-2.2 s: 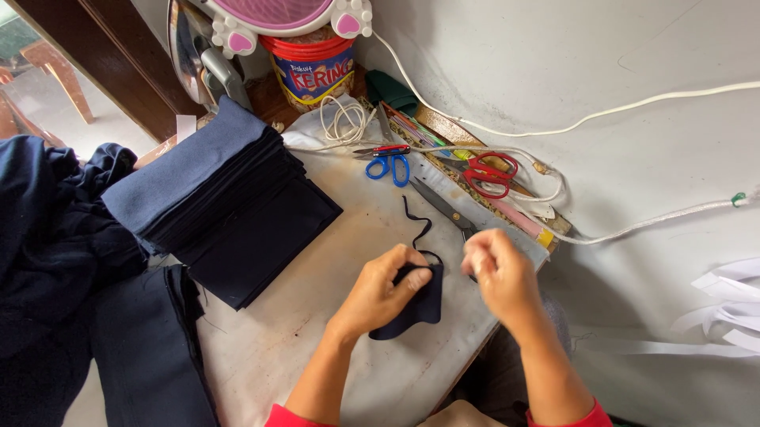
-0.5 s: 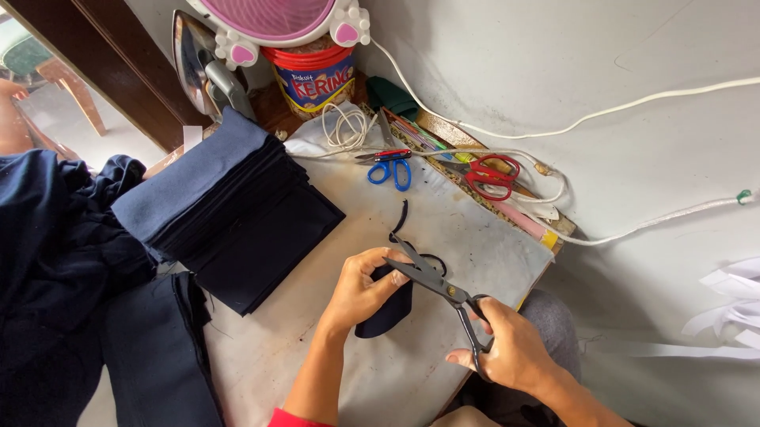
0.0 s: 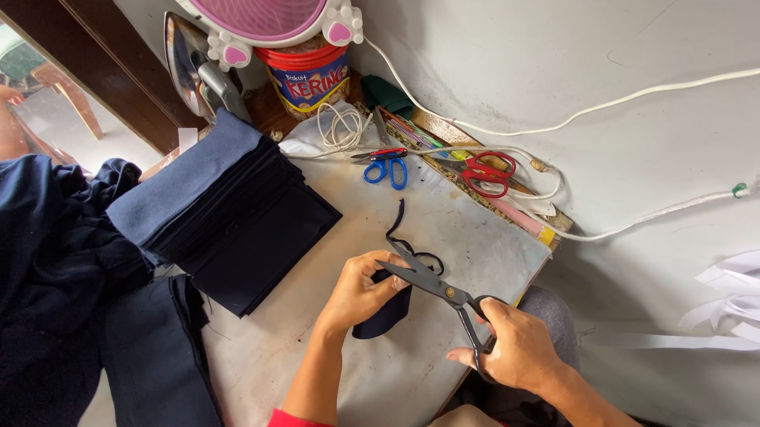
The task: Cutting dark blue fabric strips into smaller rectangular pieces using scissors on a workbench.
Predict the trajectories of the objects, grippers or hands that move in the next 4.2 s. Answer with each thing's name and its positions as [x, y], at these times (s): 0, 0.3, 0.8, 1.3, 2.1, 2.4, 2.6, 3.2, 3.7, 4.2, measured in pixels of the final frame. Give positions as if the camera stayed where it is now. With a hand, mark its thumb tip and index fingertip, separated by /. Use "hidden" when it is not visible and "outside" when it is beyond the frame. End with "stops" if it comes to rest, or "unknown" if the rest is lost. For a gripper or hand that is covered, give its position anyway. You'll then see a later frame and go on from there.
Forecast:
large black tailor's scissors: [454, 294] [456, 293] [454, 221] stops
dark blue fabric strip: [386, 305] [386, 304] [372, 310] [337, 278] [186, 175] stops
dark blue fabric strip: [152, 361] [152, 361] [152, 361] [152, 361] [152, 361] [132, 398] [133, 392] [363, 344] [541, 299] [395, 227]
thin dark blue fabric offcut: [400, 235] [400, 235] [400, 235] [400, 235] [381, 262] hidden hidden hidden hidden hidden
left hand: [405, 276]/[410, 275] [414, 274]/[416, 272] [419, 277]/[417, 267] [330, 318]/[323, 274] [200, 305]/[167, 304] [163, 313]/[159, 309] [138, 311]/[136, 311] [393, 305]/[388, 296] [392, 332]/[372, 330] [426, 296]/[414, 258]
right hand: [452, 360]/[481, 322] [452, 346]/[488, 337] [483, 259]/[486, 232] [390, 220]/[391, 231] [388, 274]/[382, 254] [501, 372]/[512, 370] [499, 318]/[500, 314] [426, 296]/[446, 305] [656, 253]/[657, 218] [427, 113]/[423, 91]

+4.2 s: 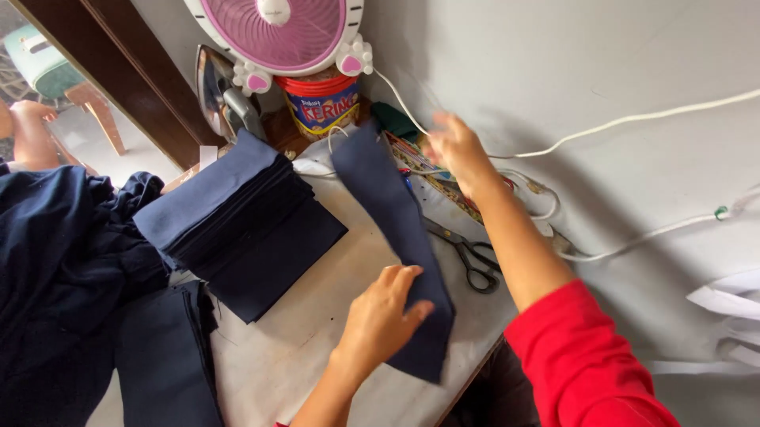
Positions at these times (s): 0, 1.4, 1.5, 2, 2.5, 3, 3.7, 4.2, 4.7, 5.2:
large black tailor's scissors: [455, 240] [469, 254] [470, 253] [477, 274] [479, 339] [460, 339] [463, 318] [465, 323] [466, 328] [463, 315]
dark blue fabric strip: [401, 237] [420, 261] [405, 260] [398, 249] [388, 228] [381, 223] [383, 223] [389, 220] [390, 218] [398, 225]
left hand: [429, 308]/[418, 271] [384, 223]/[377, 223] [364, 195]/[355, 184] [403, 293]/[381, 290] [413, 261]/[407, 239] [407, 265]/[394, 231] [415, 272]/[402, 233] [416, 272]/[403, 234] [413, 270]/[399, 232] [425, 285]/[408, 231]
right hand: [434, 137]/[431, 118] [481, 302]/[496, 287] [483, 302]/[497, 287] [492, 304]/[489, 304] [487, 394]/[478, 390] [472, 396]/[456, 385] [474, 367]/[460, 367] [471, 368]/[472, 378] [466, 371]/[479, 385] [467, 360]/[465, 368]

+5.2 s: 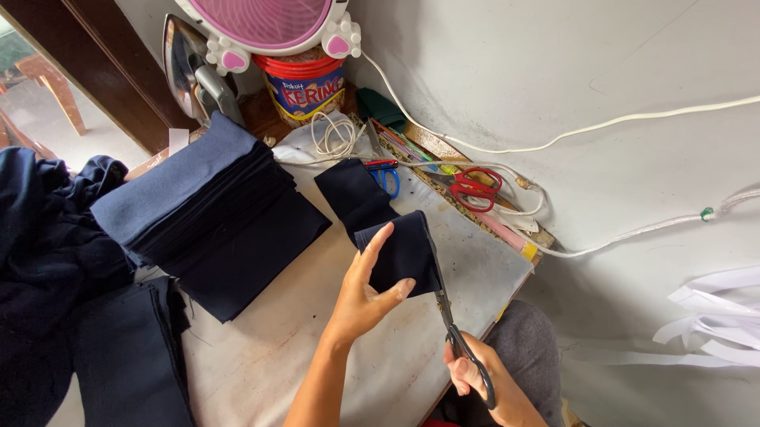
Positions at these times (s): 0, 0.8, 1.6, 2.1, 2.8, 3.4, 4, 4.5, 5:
dark blue fabric strip: [384, 225] [383, 226] [390, 228] [392, 230] [394, 230] [397, 228] [399, 229] [400, 231] [390, 232]
left hand: [409, 283]/[391, 226] [404, 284]/[390, 228] [402, 284]/[389, 227] [404, 285]/[390, 228] [409, 284]/[399, 237] [409, 292]/[403, 234] [414, 295]/[408, 237] [412, 295]/[406, 235] [399, 274]/[397, 243]
right hand: [450, 359]/[448, 366] [453, 362]/[439, 360] [456, 366]/[437, 357] [448, 359]/[447, 375] [454, 358]/[439, 365] [442, 354]/[451, 374] [456, 353]/[439, 362] [444, 354]/[448, 376] [439, 361]/[454, 382]

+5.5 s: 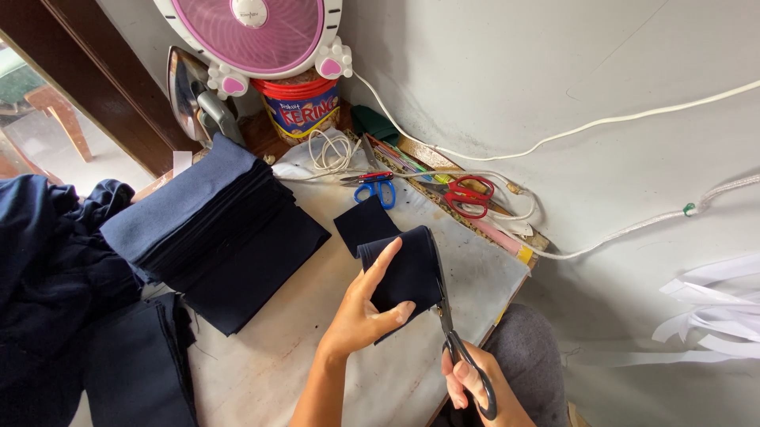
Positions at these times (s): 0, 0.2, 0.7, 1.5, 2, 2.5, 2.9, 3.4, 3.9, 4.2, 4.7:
large black tailor's scissors: [446, 318] [446, 318] [439, 319] [445, 320] [445, 317] [448, 320] [447, 322] [451, 317] [444, 315] [430, 312] [437, 308]
dark blue fabric strip: [401, 261] [402, 262] [395, 259] [404, 273] [405, 273] [409, 276] [407, 275] [413, 276] [406, 275] [388, 270] [394, 271]
left hand: [404, 307]/[399, 242] [403, 308]/[400, 244] [401, 293]/[392, 243] [403, 308]/[402, 244] [402, 308]/[399, 245] [403, 313]/[405, 248] [411, 299]/[402, 249] [408, 313]/[402, 243] [400, 310]/[394, 242] [387, 280]/[377, 240] [394, 301]/[379, 235]
right hand: [457, 359]/[445, 375] [445, 359]/[448, 381] [443, 370]/[442, 378] [440, 357]/[449, 382] [452, 360]/[439, 369] [457, 365]/[450, 379] [444, 365]/[451, 387] [459, 365]/[444, 371] [440, 354]/[450, 375] [426, 352]/[439, 373] [443, 348]/[437, 367]

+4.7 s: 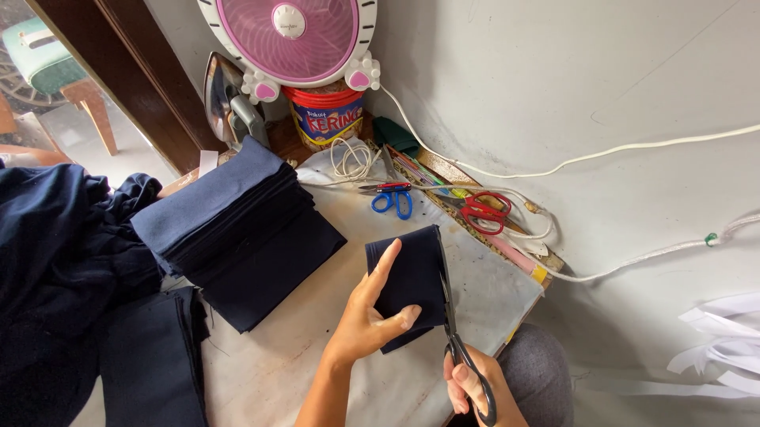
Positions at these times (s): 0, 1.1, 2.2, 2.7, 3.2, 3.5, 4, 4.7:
large black tailor's scissors: [450, 320] [454, 325] [454, 330] [447, 331] [458, 326] [456, 328] [457, 329] [460, 334]
right hand: [455, 362]/[447, 380] [461, 375]/[444, 377] [443, 369]/[452, 393] [442, 380]/[444, 391] [455, 368]/[449, 385] [444, 367]/[450, 389] [460, 379]/[443, 379] [444, 370]/[451, 392]

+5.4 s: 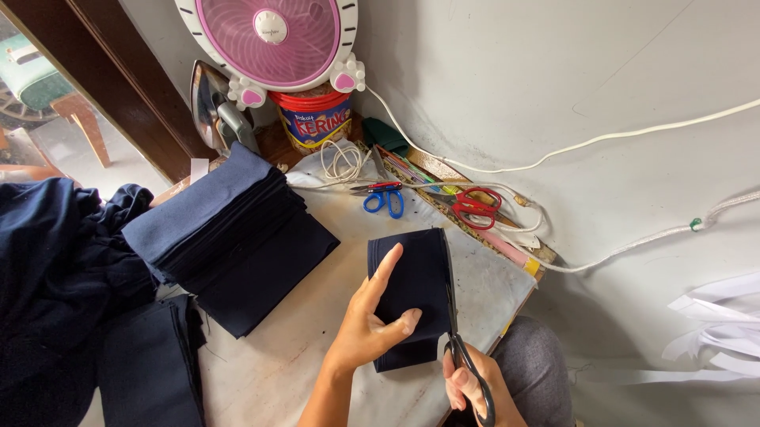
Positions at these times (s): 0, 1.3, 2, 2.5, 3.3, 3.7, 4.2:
large black tailor's scissors: [454, 326] [453, 310] [454, 234] [467, 246] stops
dark blue fabric strip: [414, 289] [415, 292] [380, 293] [366, 306] [367, 284] stops
left hand: [408, 314]/[399, 249] [408, 316]/[404, 252] [378, 294]/[356, 243] [359, 287]/[332, 243] [357, 287]/[333, 243] [342, 281]/[316, 239] [350, 276]/[327, 236]
right hand: [455, 370]/[447, 379] [441, 345]/[454, 375] [459, 267]/[459, 249] [498, 353]/[492, 351] [407, 329]/[410, 320] stops

